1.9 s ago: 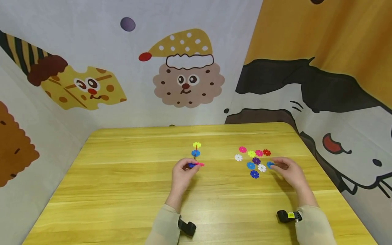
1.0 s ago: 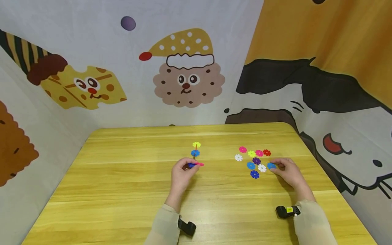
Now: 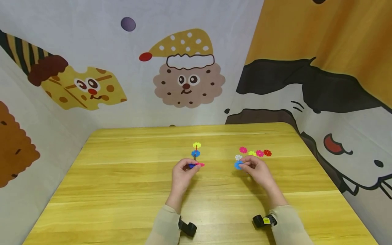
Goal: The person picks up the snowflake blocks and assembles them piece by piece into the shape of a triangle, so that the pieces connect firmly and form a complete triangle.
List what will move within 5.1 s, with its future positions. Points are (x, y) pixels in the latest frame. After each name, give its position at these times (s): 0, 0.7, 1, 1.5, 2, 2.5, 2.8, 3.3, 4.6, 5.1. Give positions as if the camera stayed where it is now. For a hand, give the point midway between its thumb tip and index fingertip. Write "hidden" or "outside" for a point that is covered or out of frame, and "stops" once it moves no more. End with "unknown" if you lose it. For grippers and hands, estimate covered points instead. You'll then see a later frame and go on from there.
multicolored snowflake block chain: (195, 157) (196, 157) (198, 157) (198, 156) (198, 157) (199, 157) (201, 154) (202, 148) (191, 153) (191, 153)
light blue snowflake block: (239, 165) (210, 166) (211, 166) (210, 167) (210, 168) (210, 168) (212, 165) (212, 161) (203, 163) (202, 163)
right hand: (242, 164) (213, 166) (213, 166) (213, 167) (213, 168) (212, 169) (216, 165) (215, 161) (220, 161) (253, 165)

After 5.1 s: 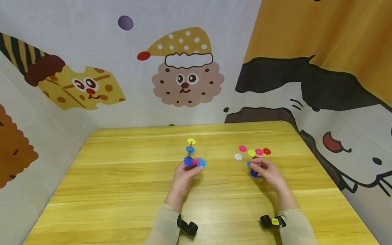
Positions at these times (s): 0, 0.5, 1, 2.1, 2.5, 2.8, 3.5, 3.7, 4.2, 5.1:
dark blue snowflake block: (254, 174) (254, 174) (255, 173) (253, 173) (228, 168) (213, 168) (208, 165) stops
right hand: (253, 164) (259, 172) (257, 173) (256, 172) (231, 168) (216, 168) (212, 166) stops

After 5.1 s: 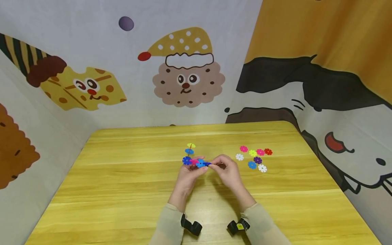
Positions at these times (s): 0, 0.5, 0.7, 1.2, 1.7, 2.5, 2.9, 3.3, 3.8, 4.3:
white snowflake block: (262, 168) (262, 168) (262, 168) (262, 168) (262, 167) (261, 169) (243, 169) (220, 166) (211, 167) (210, 166)
left hand: (207, 164) (204, 164) (204, 164) (203, 164) (202, 164) (202, 163) (199, 161) (199, 161) (202, 163) (203, 163)
right hand: (212, 166) (229, 163) (244, 163) (265, 166) (264, 168) (264, 168) (246, 167) (223, 165) (214, 165) (213, 164)

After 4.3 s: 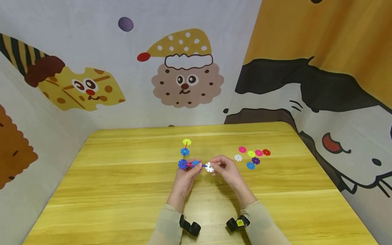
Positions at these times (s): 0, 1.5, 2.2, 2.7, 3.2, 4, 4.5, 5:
dark blue snowflake block: (203, 165) (203, 163) (199, 164) (196, 163) stops
white snowflake block: (209, 167) (209, 165) (205, 165) (202, 165) stops
purple snowflake block: (255, 161) (255, 161) (255, 161) (256, 160) (256, 160) (258, 160) (258, 161) (227, 163)
right hand: (212, 165) (211, 162) (211, 163) (251, 159) (260, 161) (261, 161) (262, 161) (231, 164)

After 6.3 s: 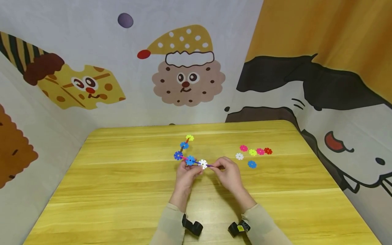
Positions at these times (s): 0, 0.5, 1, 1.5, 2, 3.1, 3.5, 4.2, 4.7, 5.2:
multicolored snowflake block chain: (183, 148) (184, 150) (184, 151) (184, 151) (183, 150) (190, 168) (188, 174) stops
light blue snowflake block: (190, 161) (191, 162) (191, 164) (192, 164) (193, 162) (205, 175) (201, 179) (199, 184) stops
dark blue snowflake block: (197, 163) (197, 164) (197, 165) (199, 166) (199, 163) (211, 172) (207, 176) (205, 183) stops
white snowflake block: (203, 164) (204, 166) (204, 167) (205, 167) (206, 164) (216, 169) (212, 172) (212, 181) stops
purple snowflake block: (211, 166) (212, 167) (212, 168) (212, 169) (213, 165) (223, 167) (218, 169) (218, 179) stops
left hand: (200, 165) (202, 166) (204, 167) (205, 168) (203, 166) (185, 156) (188, 159) stops
right hand: (213, 169) (213, 169) (214, 170) (214, 171) (215, 167) (226, 169) (220, 171) (240, 156) (240, 157) (236, 160)

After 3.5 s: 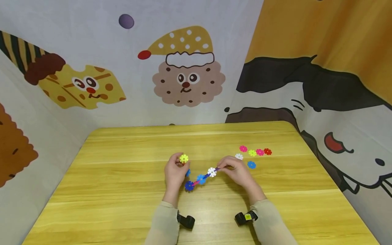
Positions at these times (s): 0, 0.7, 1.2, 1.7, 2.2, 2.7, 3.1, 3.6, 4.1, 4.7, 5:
dark blue snowflake block: (206, 176) (205, 183) stops
white snowflake block: (212, 172) (211, 181) stops
purple snowflake block: (218, 169) (218, 180) (218, 180) (218, 179) (217, 179) hidden hidden hidden hidden (218, 180) (218, 180)
white snowflake block: (239, 157) (238, 156) (238, 157) (234, 160) (209, 162) (194, 159) (193, 159) stops
right hand: (220, 171) (239, 156) (240, 158) (236, 160) (211, 161) (196, 159) (194, 160) (193, 159) (195, 159) (224, 160) (248, 160)

